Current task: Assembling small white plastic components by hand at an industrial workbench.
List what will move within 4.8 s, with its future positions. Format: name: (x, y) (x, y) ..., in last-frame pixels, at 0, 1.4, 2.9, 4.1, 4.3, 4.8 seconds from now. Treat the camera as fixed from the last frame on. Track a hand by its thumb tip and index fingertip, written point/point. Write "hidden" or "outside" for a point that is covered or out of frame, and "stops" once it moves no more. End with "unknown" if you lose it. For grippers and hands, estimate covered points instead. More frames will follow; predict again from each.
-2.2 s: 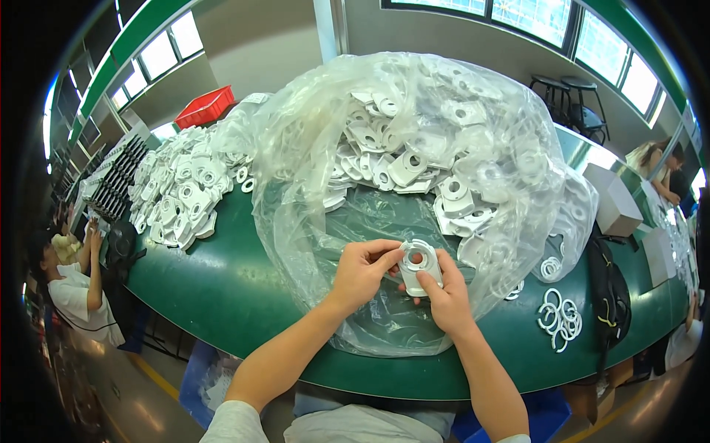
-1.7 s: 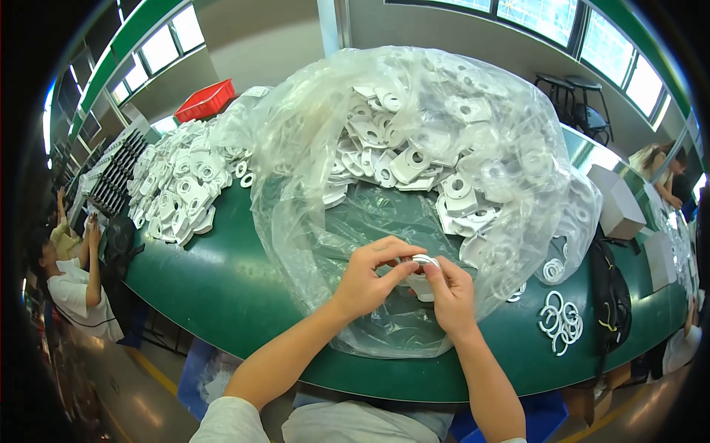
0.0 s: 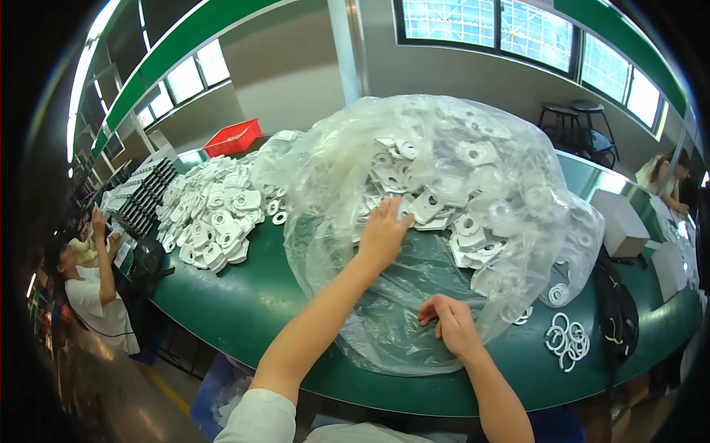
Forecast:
white plastic plate with hole: hidden hidden (424, 294) (425, 311) (424, 311) (440, 298)
white C-shaped clip ring: hidden hidden hidden (423, 296) (423, 297) (437, 281)
small white round washer: hidden hidden (423, 283) (423, 298) (422, 299) (439, 286)
left hand: (398, 232)/(406, 222) (481, 283)/(492, 275) (547, 330)/(546, 320) (427, 284)/(429, 279) (429, 286)/(430, 281) (427, 279)/(428, 273)
right hand: (439, 296)/(423, 312) (430, 297)/(431, 279) (431, 287)/(429, 281) (436, 315)/(429, 292) (433, 312)/(429, 293) (441, 300)/(442, 284)

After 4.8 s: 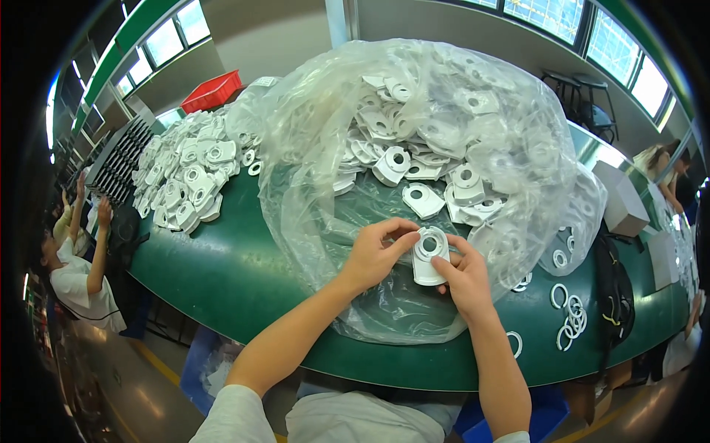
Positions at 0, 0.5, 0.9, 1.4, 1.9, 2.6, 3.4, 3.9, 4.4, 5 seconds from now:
white plastic plate with hole: (423, 200) (423, 200) (423, 200) (423, 200) (423, 200) (423, 200) (423, 200) (437, 234) (427, 244) (429, 241)
small white round washer: (559, 258) (559, 258) (559, 258) (559, 258) (559, 258) (559, 258) (559, 258) (559, 258) (554, 254) (437, 233)
left hand: (416, 235)/(418, 228) (414, 235)/(420, 235) (420, 243)/(426, 238) (422, 248)/(432, 237) (431, 255)/(431, 244) (418, 268)/(427, 235) (290, 167)/(288, 150) (428, 246)/(436, 239) (542, 257)/(547, 257) (419, 244)/(432, 233)
right hand: (431, 259)/(432, 241) (432, 255)/(436, 234) (452, 243)/(437, 244) (440, 248)/(426, 258) (446, 245)/(434, 263) (433, 254)/(425, 248) (427, 254)/(417, 261) (442, 234)/(430, 227) (431, 240)/(424, 228) (430, 252)/(431, 223)

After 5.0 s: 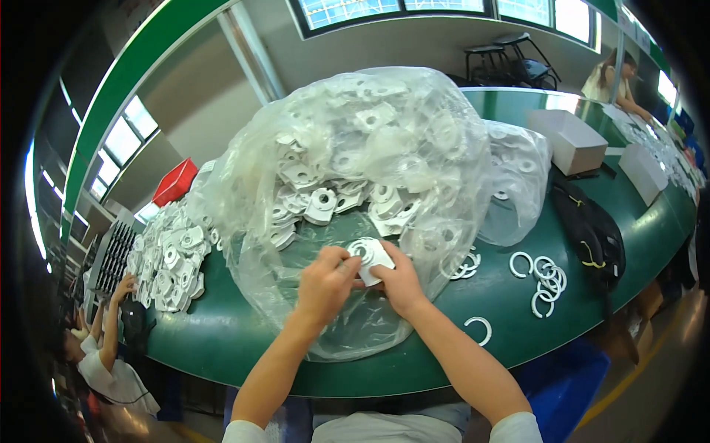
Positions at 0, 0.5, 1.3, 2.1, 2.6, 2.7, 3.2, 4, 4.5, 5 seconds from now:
white plastic plate with hole: (372, 260) (371, 258) (370, 274) (378, 277) stops
white C-shaped clip ring: (477, 331) (477, 331) (331, 241) (357, 264) (359, 264) (357, 265) (354, 266) (352, 270) (351, 283) (337, 272)
small white round washer: (361, 253) (366, 253) (360, 266) (361, 267) (361, 265) (359, 266) (359, 267) (356, 270) (355, 272) (359, 267)
left hand: (356, 266)/(362, 253) (389, 288)/(400, 274) (337, 263)/(337, 245) (358, 290)/(369, 275) (361, 299)/(377, 281) (362, 299)/(377, 281) (349, 282)/(352, 264) (344, 276)/(342, 263) (346, 272)/(344, 264) (340, 268)/(341, 261)
right hand: (372, 270)/(368, 244) (371, 261)/(371, 246) (377, 254)/(361, 259) (383, 250)/(363, 263) stops

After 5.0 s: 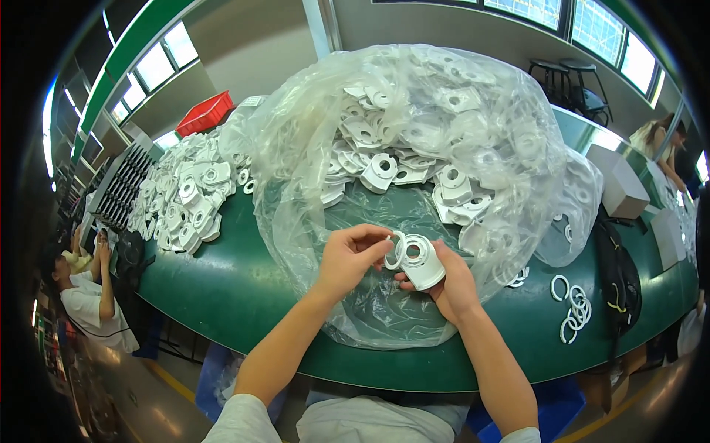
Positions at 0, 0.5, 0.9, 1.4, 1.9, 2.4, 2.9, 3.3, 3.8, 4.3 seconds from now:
white plastic plate with hole: (420, 261) (417, 264) (418, 265) (423, 258) (417, 260) (414, 270) (412, 275) (410, 283) (416, 263) (419, 264)
white C-shaped clip ring: (393, 250) (406, 249) (405, 253) (412, 246) (409, 244) (413, 253) (413, 258) (405, 271) (411, 250) (415, 254)
small white round washer: (414, 250) (410, 254) (409, 254) (415, 248) (410, 249) (410, 261) (407, 266) (404, 274) (411, 253) (415, 256)
left hand: (392, 246)/(393, 238) (393, 246)/(393, 244) (396, 249)/(395, 247) (393, 245)/(398, 240) (393, 247)/(398, 240) (400, 253)/(407, 239) (403, 260)/(410, 250) (403, 259)/(400, 256) (405, 269)/(409, 237) (408, 273)/(412, 240)
right hand: (441, 239)/(413, 245) (436, 242)/(410, 245) (417, 259)/(407, 249) (418, 263)/(414, 242) (413, 266)/(408, 247) (422, 254)/(406, 259) (417, 260)/(404, 265) (418, 259)/(405, 272) (422, 266)/(411, 253) (419, 271)/(413, 258)

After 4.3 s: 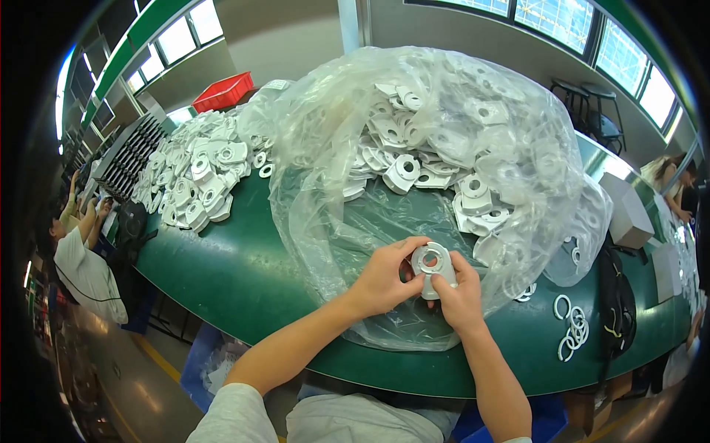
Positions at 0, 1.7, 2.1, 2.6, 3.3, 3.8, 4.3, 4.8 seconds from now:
white plastic plate with hole: (434, 269) (429, 256) (249, 225) hidden hidden hidden hidden hidden
white plastic plate with hole: (403, 173) (403, 173) (403, 173) (403, 173) (429, 246) (418, 250) (421, 250) (429, 269)
white C-shaped clip ring: (430, 258) (429, 247) (244, 219) hidden hidden hidden hidden hidden
small white round washer: (430, 260) (429, 248) (244, 220) hidden hidden hidden hidden hidden
left hand: (422, 276)/(429, 244) (419, 255)/(420, 238) (237, 219)/(235, 212) (348, 190)/(357, 175) (446, 268)/(468, 249) (543, 254)/(553, 242) (539, 260)/(557, 246) (485, 237)/(489, 229)
right hand: (433, 276)/(428, 262) (438, 276)/(431, 249) (441, 270)/(431, 263) (439, 281)/(429, 290) (440, 240)/(432, 232) (426, 253)/(426, 232) (426, 254)/(425, 234) (427, 258)/(436, 232)

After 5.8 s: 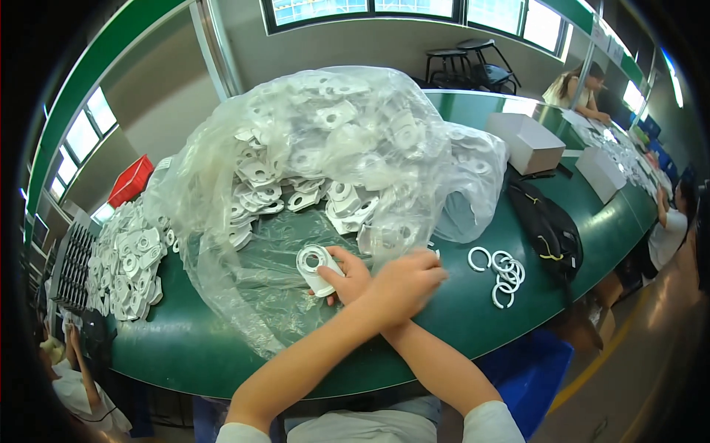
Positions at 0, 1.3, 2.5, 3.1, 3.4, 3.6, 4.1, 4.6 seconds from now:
white plastic plate with hole: (319, 270) (322, 275) (330, 275) (328, 275) (333, 278) (330, 283) stops
white C-shaped clip ring: (479, 259) (288, 269) (304, 265) (310, 262) (313, 262) (313, 268) (311, 275) (314, 278)
small white round washer: (313, 260) (312, 266) (321, 266) (320, 267) (324, 269) (321, 275) stops
left hand: (436, 284)/(447, 273) (291, 262)/(291, 250) (297, 261)/(302, 254) (306, 267)/(313, 263) (309, 269)/(315, 263) (309, 269)/(313, 258) (312, 278)/(316, 264) (324, 279)/(319, 267)
right hand: (328, 265)/(326, 250) (327, 283)/(318, 260) (328, 278)/(322, 261) (325, 274)/(321, 261) (330, 262)/(321, 269) (326, 267)/(318, 273) (326, 271)/(319, 284) (340, 257)/(326, 286)

